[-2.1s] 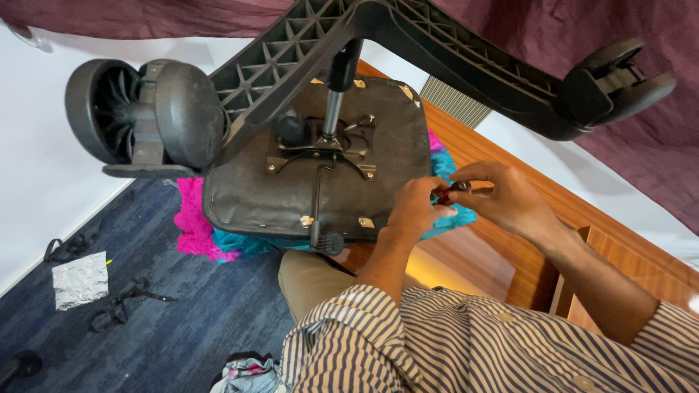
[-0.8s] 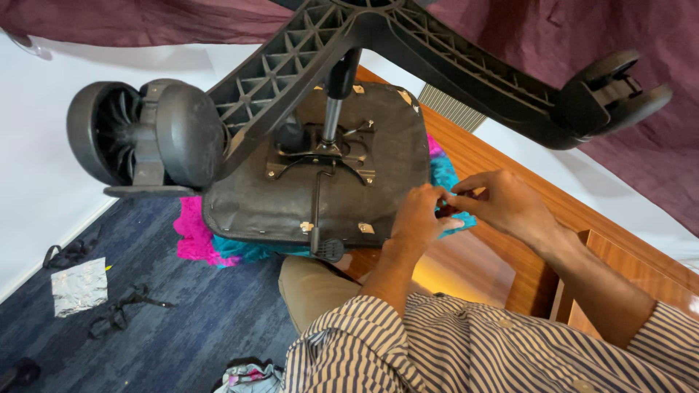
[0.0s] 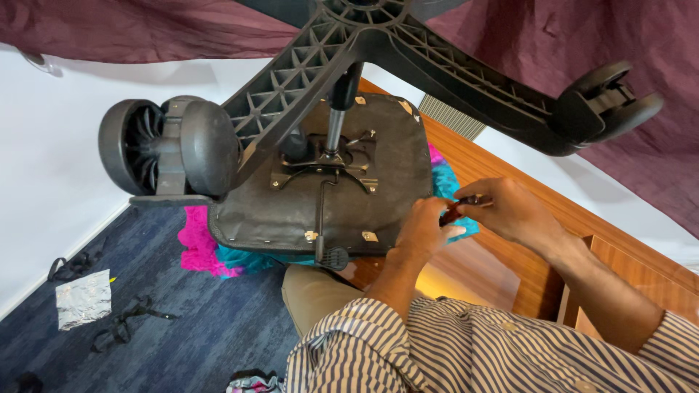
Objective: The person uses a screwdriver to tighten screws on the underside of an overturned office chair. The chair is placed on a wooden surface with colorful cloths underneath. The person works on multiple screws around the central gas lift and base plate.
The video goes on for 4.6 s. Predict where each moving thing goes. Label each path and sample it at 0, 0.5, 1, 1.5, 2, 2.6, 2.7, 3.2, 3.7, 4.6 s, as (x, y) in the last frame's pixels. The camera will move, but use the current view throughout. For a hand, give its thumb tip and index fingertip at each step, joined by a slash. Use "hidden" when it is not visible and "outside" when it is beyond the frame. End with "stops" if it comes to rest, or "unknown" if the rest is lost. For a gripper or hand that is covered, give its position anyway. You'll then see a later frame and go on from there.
left hand: (463, 232)/(454, 211) (461, 225)/(455, 203) (462, 233)/(451, 213) (465, 226)/(453, 201) (465, 228)/(459, 210) (467, 229)/(454, 208) (467, 225)/(451, 204) (471, 218)/(462, 200) (464, 215)/(458, 202) (453, 214)/(448, 204)
right hand: (462, 209)/(456, 195) (461, 216)/(451, 193) (458, 209)/(465, 203) (465, 218)/(440, 204) (458, 214)/(453, 192) (451, 212)/(440, 199) (465, 216)/(443, 196) (460, 200)/(468, 197) (468, 197)/(484, 202) (453, 205)/(462, 192)

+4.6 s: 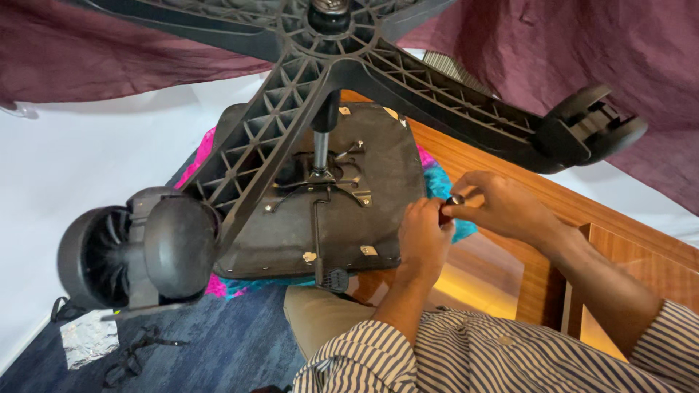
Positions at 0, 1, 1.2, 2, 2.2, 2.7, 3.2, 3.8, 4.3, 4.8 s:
left hand: (450, 218)/(444, 208) (462, 227)/(451, 204) (456, 227)/(451, 210) (452, 224)/(442, 207) (453, 229)/(451, 208) (454, 226)/(442, 214) (447, 216)/(443, 205) (454, 224)/(449, 213) (460, 230)/(452, 214) (455, 222)/(445, 219)
right hand: (449, 212)/(456, 196) (450, 212)/(452, 207) (448, 207)/(454, 202) (446, 205)/(447, 204) (448, 222)/(437, 210) (448, 209)/(465, 210) (440, 207)/(438, 200) (450, 221)/(440, 208) (446, 211)/(460, 208) (446, 220)/(456, 208)

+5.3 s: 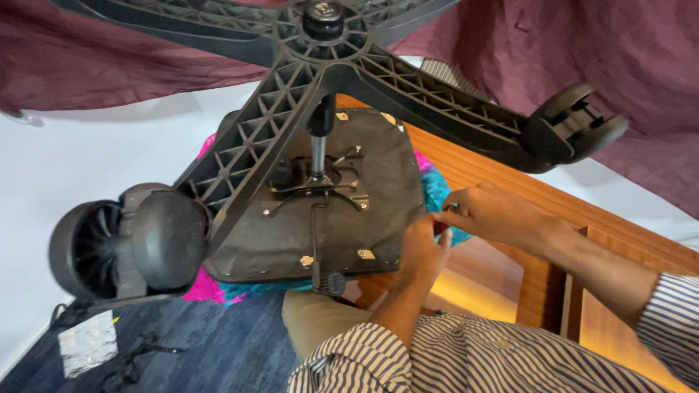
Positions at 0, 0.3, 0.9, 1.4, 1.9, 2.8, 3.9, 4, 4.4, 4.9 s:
screwdriver with dark red handle: (441, 224) (438, 224) (427, 232) (428, 231) (431, 232) (435, 227) (435, 224) (436, 221) (436, 220) (440, 216)
left hand: (450, 230)/(444, 220) (444, 233)/(429, 230) (430, 243)/(420, 238) (428, 241)/(420, 243) (423, 241)/(416, 243) (446, 235)/(432, 223) (444, 229)/(435, 224) (440, 230)/(439, 219) (445, 226)/(438, 215) (447, 224)/(436, 203)
right hand: (441, 219)/(449, 217) (438, 207)/(447, 226) (444, 231)/(431, 229) (426, 222)/(439, 238) (438, 235)/(441, 228) (432, 217)/(452, 215) (433, 212)/(459, 216) (433, 215)/(448, 216) (434, 216)/(442, 210) (443, 221)/(434, 200)

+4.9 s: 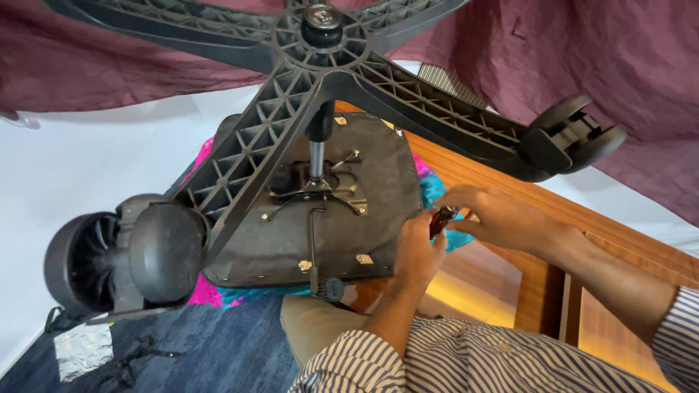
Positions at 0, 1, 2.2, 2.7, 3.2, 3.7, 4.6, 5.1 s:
left hand: (445, 229)/(435, 208) (453, 230)/(439, 212) (445, 230)/(441, 212) (450, 235)/(439, 224) (450, 234)/(440, 221) (452, 236)/(432, 217) (461, 232)/(441, 220) (453, 237)/(440, 220)
right hand: (441, 229)/(432, 207) (437, 220)/(448, 209) (432, 216)/(440, 203) (451, 222)/(435, 210) (445, 219)/(444, 206) (441, 224)/(438, 212) (446, 221)/(431, 214) (446, 228)/(436, 203)

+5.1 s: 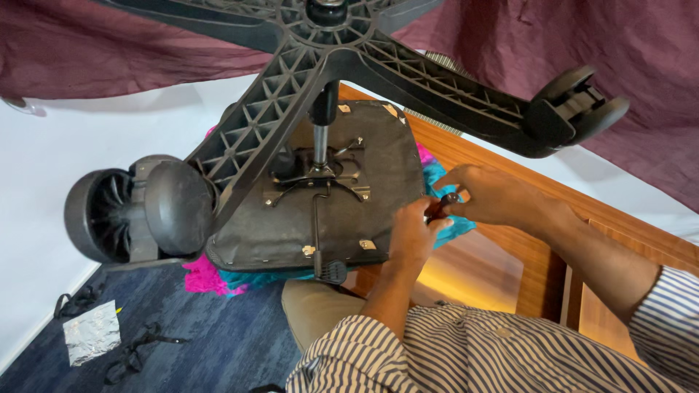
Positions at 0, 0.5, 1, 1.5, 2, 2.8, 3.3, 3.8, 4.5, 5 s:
right hand: (448, 211)/(438, 187) (441, 201)/(450, 192) (447, 210)/(440, 196) (445, 200)/(445, 190) (443, 208)/(456, 196) (446, 208)/(468, 204) (441, 212)/(438, 192) (444, 214)/(440, 191) (445, 208)/(461, 201) (445, 211)/(456, 200)

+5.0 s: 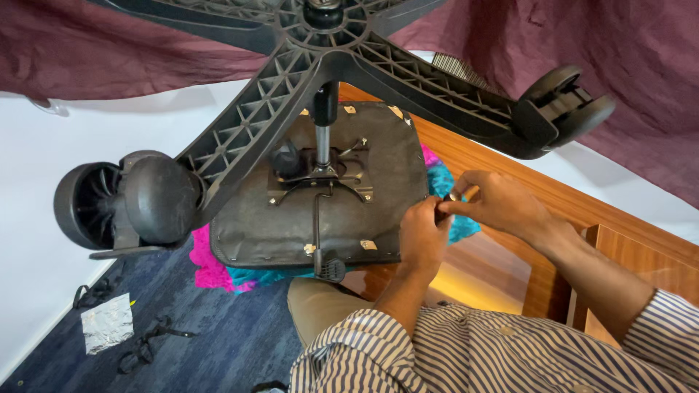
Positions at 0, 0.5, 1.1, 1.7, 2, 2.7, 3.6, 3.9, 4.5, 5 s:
screwdriver with dark red handle: (443, 210) (448, 210) (447, 211) (437, 210) (422, 201) (401, 201) (393, 191) (397, 190) (391, 192) (389, 193)
left hand: (449, 214)/(442, 207) (452, 216)/(449, 199) (455, 221)/(448, 211) (448, 223)/(440, 204) (379, 232)/(379, 211) (396, 237)/(379, 210) (410, 197)/(395, 188) (407, 197)/(397, 175) (406, 200)/(388, 188) (407, 203)/(386, 187)
right hand: (447, 208)/(459, 198) (452, 214)/(441, 196) (459, 212)/(468, 206) (443, 212)/(446, 190) (437, 203)/(435, 182) (405, 211)/(401, 185) (401, 193)/(403, 177) (396, 197)/(378, 181) (395, 188)/(398, 176) (402, 191)/(402, 182)

